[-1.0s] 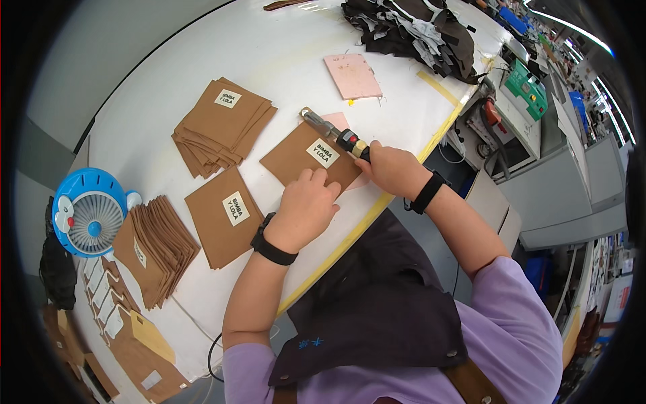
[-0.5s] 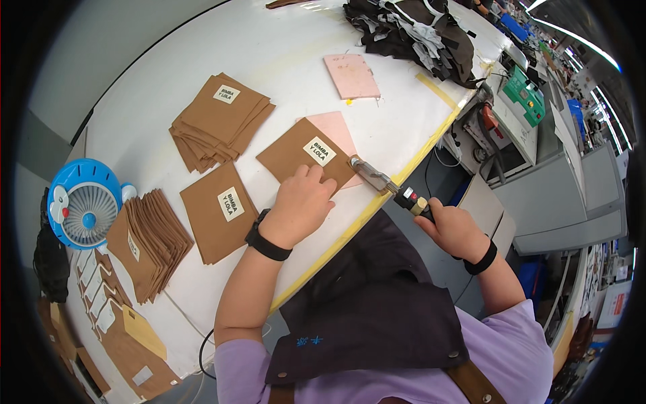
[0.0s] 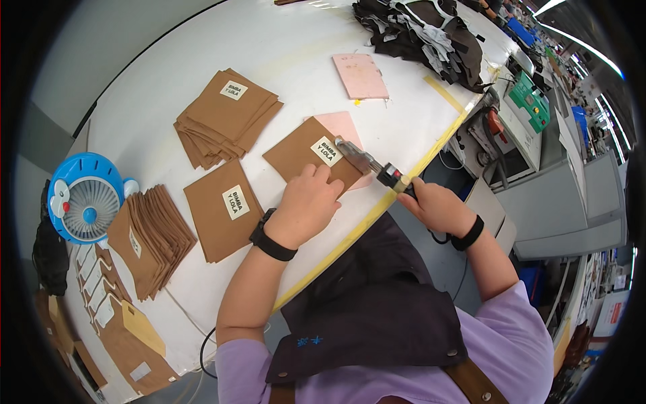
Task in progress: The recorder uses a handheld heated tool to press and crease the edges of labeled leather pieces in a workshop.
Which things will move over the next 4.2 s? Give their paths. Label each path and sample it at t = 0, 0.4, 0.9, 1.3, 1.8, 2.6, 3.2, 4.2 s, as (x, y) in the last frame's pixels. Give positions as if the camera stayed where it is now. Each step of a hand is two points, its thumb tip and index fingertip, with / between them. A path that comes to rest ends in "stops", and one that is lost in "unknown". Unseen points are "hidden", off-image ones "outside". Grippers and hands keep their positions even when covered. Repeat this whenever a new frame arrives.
handheld heated creasing tool: (389, 175) (349, 132) (370, 130) (367, 131) (369, 130) (368, 131) hidden (359, 146)
brown leather piece with white label: (313, 157) (320, 163) (318, 165) (255, 241) (218, 211) (226, 209) stops
brown leather piece with white label: (228, 105) (228, 105) (228, 105) (228, 105) (228, 105) (226, 104) (228, 105) (316, 164)
left hand: (334, 205)/(336, 190) (319, 179)/(320, 168) (285, 153)/(286, 149) (225, 209)/(221, 206) (200, 177)/(201, 183) (223, 142)/(215, 134) (246, 107)/(245, 108) (440, 287)/(461, 276)
right hand: (400, 197)/(415, 194) (359, 151)/(378, 159) (381, 145)/(382, 163) (378, 147)/(381, 163) stops

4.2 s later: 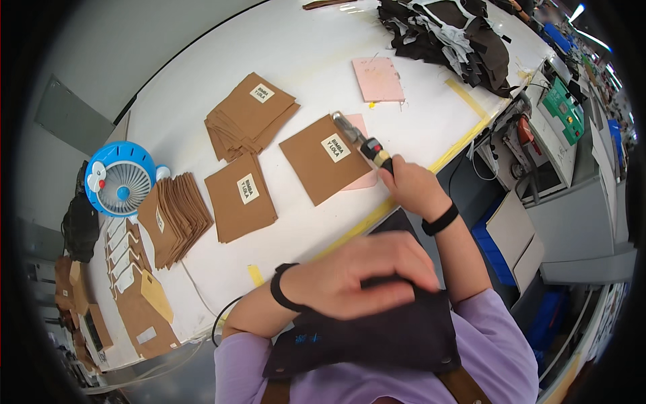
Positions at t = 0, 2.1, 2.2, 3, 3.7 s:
handheld heated creasing tool: (370, 148) (364, 137) (361, 135) (363, 139) (398, 180)
left hand: (407, 294)/(429, 286) (347, 249)/(343, 217) (347, 250)/(344, 217) unknown
right hand: (382, 173)/(398, 172) (378, 162)/(395, 159) (374, 157)/(392, 155) (375, 159)/(395, 160) (405, 203)/(420, 190)

